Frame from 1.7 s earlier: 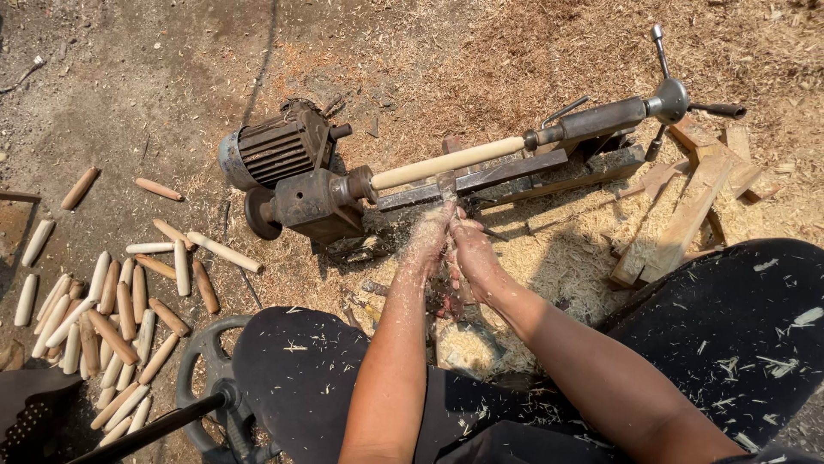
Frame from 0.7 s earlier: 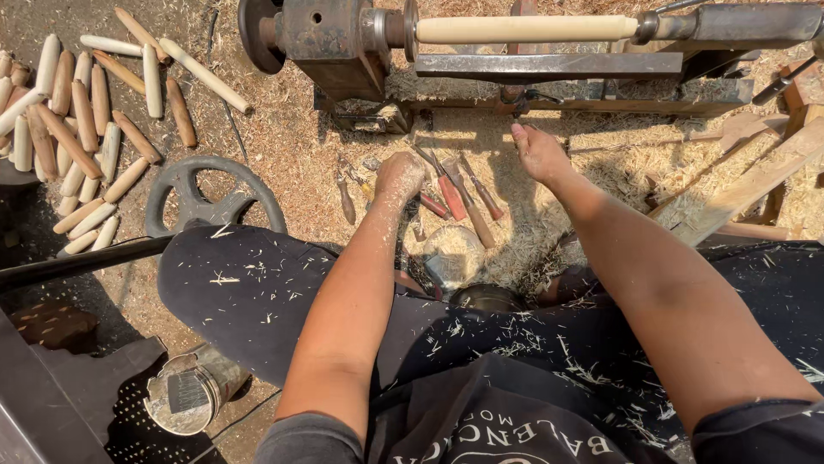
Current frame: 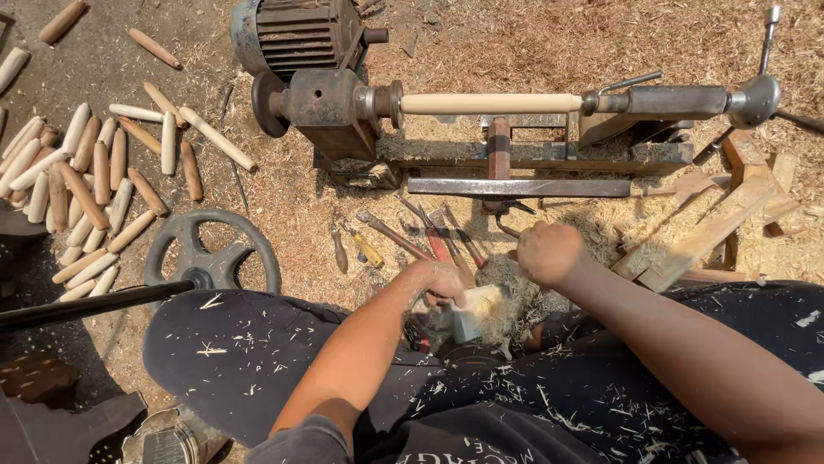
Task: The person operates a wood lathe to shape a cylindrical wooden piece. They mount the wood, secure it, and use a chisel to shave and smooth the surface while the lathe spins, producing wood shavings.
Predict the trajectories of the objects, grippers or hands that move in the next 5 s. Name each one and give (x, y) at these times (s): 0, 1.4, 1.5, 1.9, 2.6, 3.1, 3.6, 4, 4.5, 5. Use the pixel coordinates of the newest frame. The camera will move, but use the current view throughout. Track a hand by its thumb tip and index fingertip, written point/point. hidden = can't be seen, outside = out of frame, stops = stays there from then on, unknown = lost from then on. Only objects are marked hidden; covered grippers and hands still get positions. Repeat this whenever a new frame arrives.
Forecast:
sheet of sandpaper: (474, 311) (523, 124) (526, 124) (482, 131) (453, 130) (506, 127) (544, 130) (539, 130) (477, 133) (456, 126)
left hand: (462, 296)/(457, 295) (479, 97)/(506, 74) (483, 98)/(509, 77) (441, 118)/(468, 104) (413, 122)/(444, 114) (455, 110)/(485, 97) (501, 105)/(530, 93) (502, 100)/(531, 87) (438, 118)/(465, 104) (410, 124)/(435, 105)
right hand: (514, 254)/(537, 250) (528, 127)/(520, 132) (530, 128)/(523, 132) (489, 133)/(483, 138) (454, 133)/(452, 139) (512, 129)/(507, 138) (553, 137)/(547, 145) (549, 136)/(543, 142) (484, 138)/(481, 139) (454, 130)/(449, 135)

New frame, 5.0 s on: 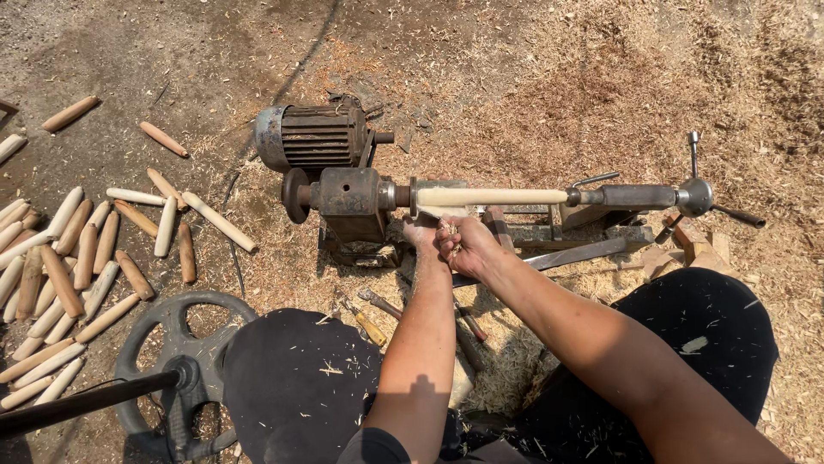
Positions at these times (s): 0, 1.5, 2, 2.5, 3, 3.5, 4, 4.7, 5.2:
sheet of sandpaper: (442, 210) (525, 214) (504, 210) (458, 213) (441, 218) (438, 220) (441, 216) (491, 216) (523, 215)
left hand: (405, 209)/(427, 195) (492, 191)/(509, 190) (464, 197)/(488, 190) (418, 202)/(447, 193) (395, 223)/(433, 208) (384, 229)/(431, 214) (384, 227)/(432, 208) (447, 207)/(481, 201) (477, 205)/(500, 195)
right hand: (446, 217)/(443, 222) (532, 221)/(529, 227) (513, 221)/(510, 224) (467, 222)/(463, 226) (454, 225)/(448, 229) (448, 230)/(445, 232) (450, 228)/(447, 230) (503, 227)/(500, 230) (530, 226)/(526, 231)

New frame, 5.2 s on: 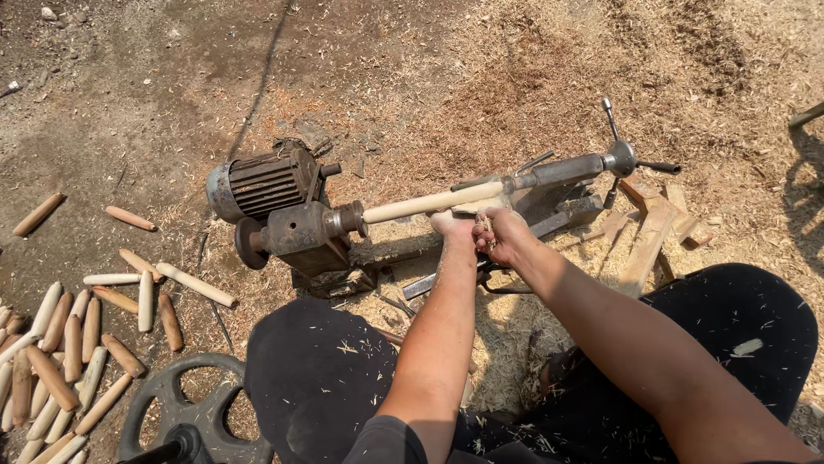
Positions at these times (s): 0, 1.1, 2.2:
sheet of sandpaper: (478, 201) (412, 213) (500, 228)
left hand: (435, 202)/(455, 187) (377, 217)/(408, 211) (411, 232)/(434, 210)
right hand: (484, 211)/(480, 216) (420, 222)/(417, 227) (517, 237)/(519, 249)

